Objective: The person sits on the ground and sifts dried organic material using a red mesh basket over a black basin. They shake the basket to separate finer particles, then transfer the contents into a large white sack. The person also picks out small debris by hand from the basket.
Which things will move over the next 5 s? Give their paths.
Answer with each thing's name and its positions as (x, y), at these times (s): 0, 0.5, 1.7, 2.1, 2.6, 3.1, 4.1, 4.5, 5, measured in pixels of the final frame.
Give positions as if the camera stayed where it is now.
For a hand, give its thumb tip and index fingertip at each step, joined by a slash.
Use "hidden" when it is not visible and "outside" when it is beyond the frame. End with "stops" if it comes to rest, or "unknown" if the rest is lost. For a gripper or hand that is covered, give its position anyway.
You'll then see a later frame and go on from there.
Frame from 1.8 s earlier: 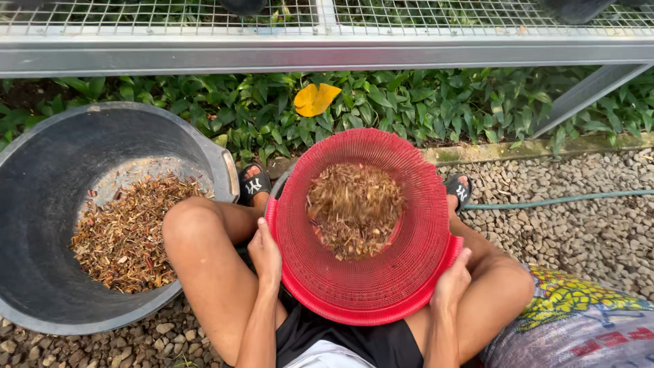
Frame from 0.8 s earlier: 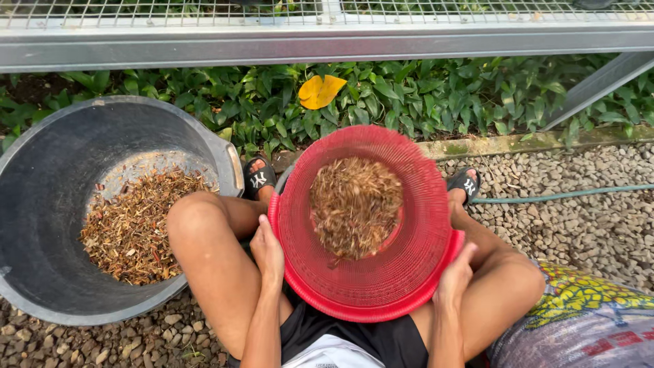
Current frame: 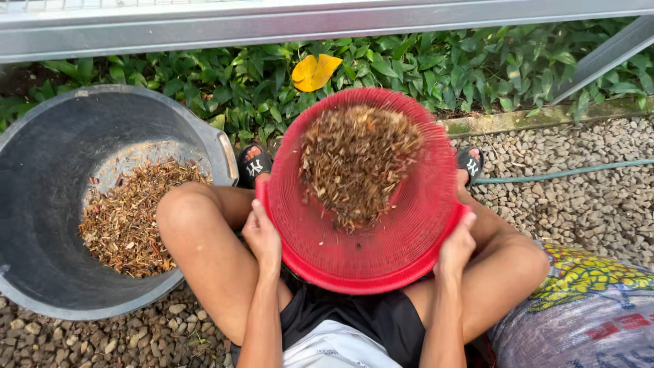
red mesh basket with dried chips: (363, 190) (363, 192) (360, 208) (362, 210) (360, 205) (362, 205) (364, 206) (370, 193) (366, 198)
left hand: (254, 205)/(272, 217) (255, 206)/(272, 219) (256, 215)/(273, 210) (263, 213)/(278, 214) (259, 212)/(275, 209) (262, 210)/(277, 218) (260, 215)/(277, 218) (259, 217)/(277, 220) (257, 219)/(272, 223)
right hand: (473, 218)/(446, 223) (474, 221)/(447, 226) (473, 229)/(445, 226) (469, 228)/(444, 227) (467, 224)/(444, 221) (470, 224)/(445, 223) (471, 223)/(446, 218) (485, 234)/(461, 222) (480, 243)/(458, 236)

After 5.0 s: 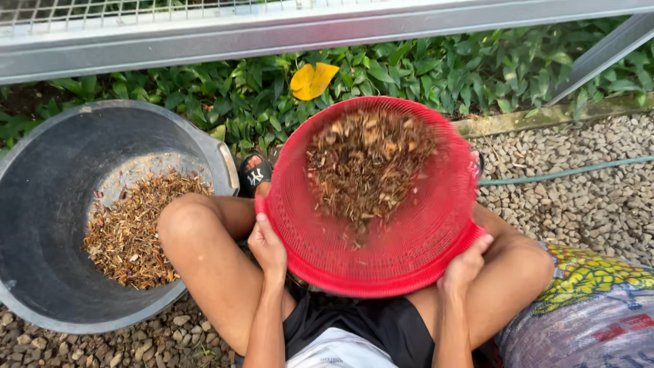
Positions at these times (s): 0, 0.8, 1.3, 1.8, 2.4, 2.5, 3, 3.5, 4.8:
red mesh basket with dried chips: (371, 196) (371, 202) (376, 206) (387, 196) (381, 196) (375, 211) (364, 208) (360, 213) (384, 186)
left hand: (262, 218)/(276, 222) (260, 219)/(276, 215) (264, 213)/(279, 210) (265, 214)/(278, 214) (268, 213)/(283, 212) (274, 213)/(287, 219) (267, 210)/(280, 218) (265, 214)/(279, 215) (260, 190)/(273, 204)
right hand: (487, 241)/(464, 235) (486, 236)/(462, 229) (486, 236)/(460, 227) (498, 241)/(473, 225) (486, 228)/(464, 222) (478, 224)/(454, 222) (473, 220)/(448, 216) (468, 224)/(444, 226) (501, 209)/(479, 206)

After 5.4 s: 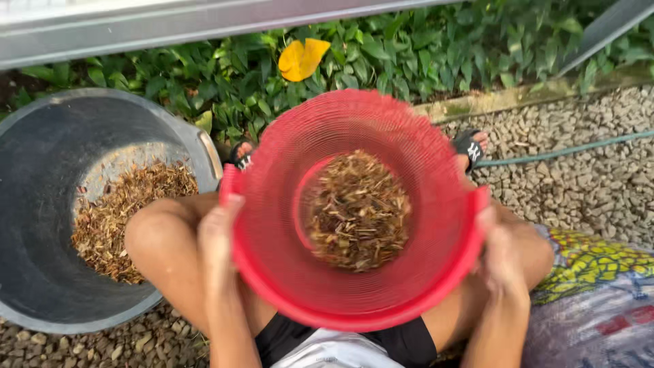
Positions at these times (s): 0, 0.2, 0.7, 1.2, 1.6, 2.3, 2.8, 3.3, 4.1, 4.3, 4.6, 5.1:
red mesh basket with dried chips: (354, 209) (375, 192) (342, 199) (355, 179) (353, 203) (349, 198) (349, 211) (350, 212) (350, 195) (355, 180) (350, 211) (350, 207)
left hand: (244, 198)/(253, 202) (245, 205)/(253, 198) (234, 208)/(246, 205) (228, 210)/(254, 224) (247, 201)/(266, 202) (232, 216)/(259, 217) (240, 208)/(262, 207) (250, 206)/(267, 221) (238, 211)/(258, 216) (236, 211)/(258, 221) (249, 208)/(266, 220) (244, 208)/(265, 215)
right hand: (491, 206)/(472, 210) (502, 202)/(486, 207) (465, 202)/(447, 202) (482, 217)/(455, 205) (467, 216)/(446, 209) (472, 220)/(450, 210) (461, 218)/(442, 211) (460, 218)/(439, 211) (472, 220)/(450, 208) (475, 218)/(455, 203) (460, 218)/(440, 210) (457, 212)/(437, 207)

